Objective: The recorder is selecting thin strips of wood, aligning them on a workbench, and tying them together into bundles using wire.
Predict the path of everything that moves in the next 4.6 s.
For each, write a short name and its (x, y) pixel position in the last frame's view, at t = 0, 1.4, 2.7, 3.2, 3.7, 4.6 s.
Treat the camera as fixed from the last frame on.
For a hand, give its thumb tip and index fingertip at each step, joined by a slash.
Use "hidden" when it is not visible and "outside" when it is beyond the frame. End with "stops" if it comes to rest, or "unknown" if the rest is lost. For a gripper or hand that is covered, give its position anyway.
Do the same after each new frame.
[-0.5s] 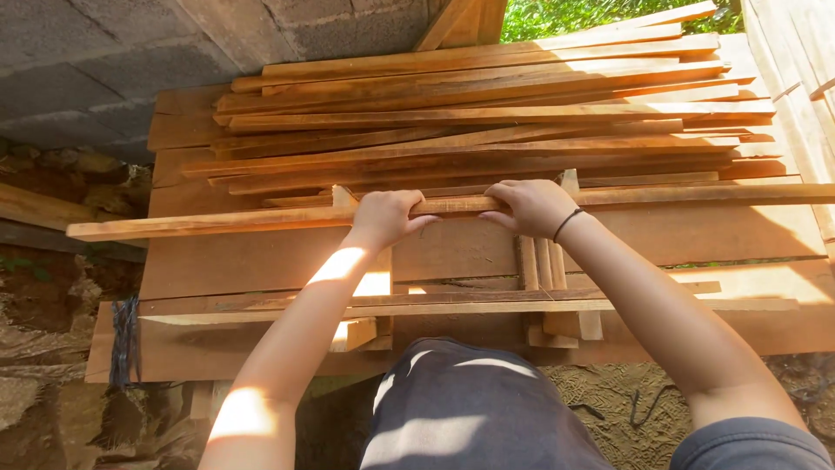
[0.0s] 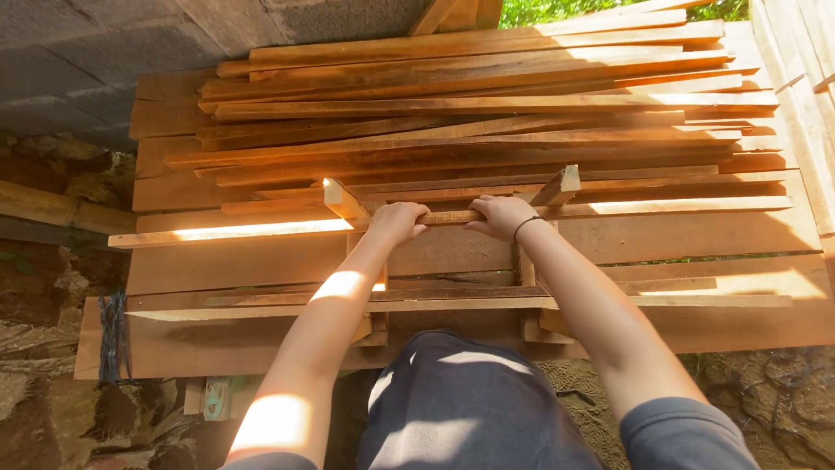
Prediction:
long thin wooden strip: (451, 217) (451, 244) (455, 279) stops
left hand: (422, 230)/(424, 217) (436, 257)/(425, 241) (428, 281)/(415, 275) (437, 306)/(414, 277) (432, 283)/(418, 271) (428, 273)/(416, 278)
right hand: (466, 226)/(473, 211) (457, 253)/(473, 240) (459, 287)/(476, 272) (456, 315)/(470, 274) (460, 286)/(475, 270) (465, 278)/(475, 272)

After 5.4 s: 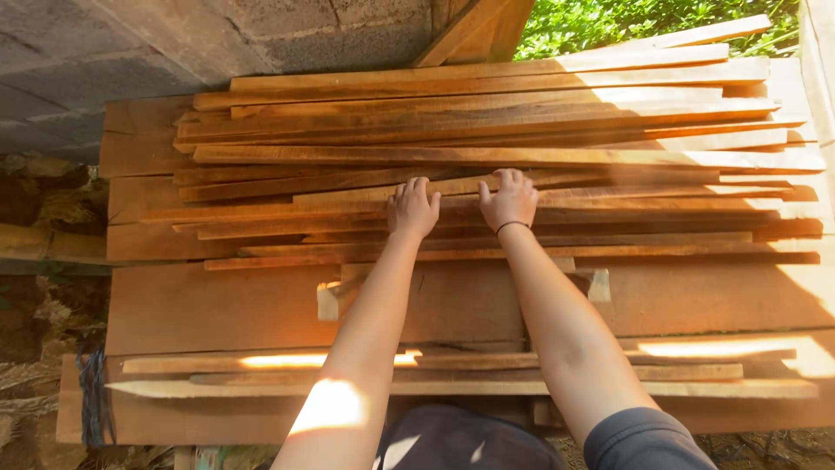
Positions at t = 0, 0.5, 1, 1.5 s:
long thin wooden strip: (506, 155) (488, 155) (498, 175) (508, 299)
left hand: (437, 196)/(426, 184) (414, 169)/(410, 139) (453, 207)/(452, 158) (440, 343)/(437, 306)
right hand: (480, 186)/(497, 176) (510, 171)/(513, 154) (510, 212)/(517, 170) (499, 341)/(502, 305)

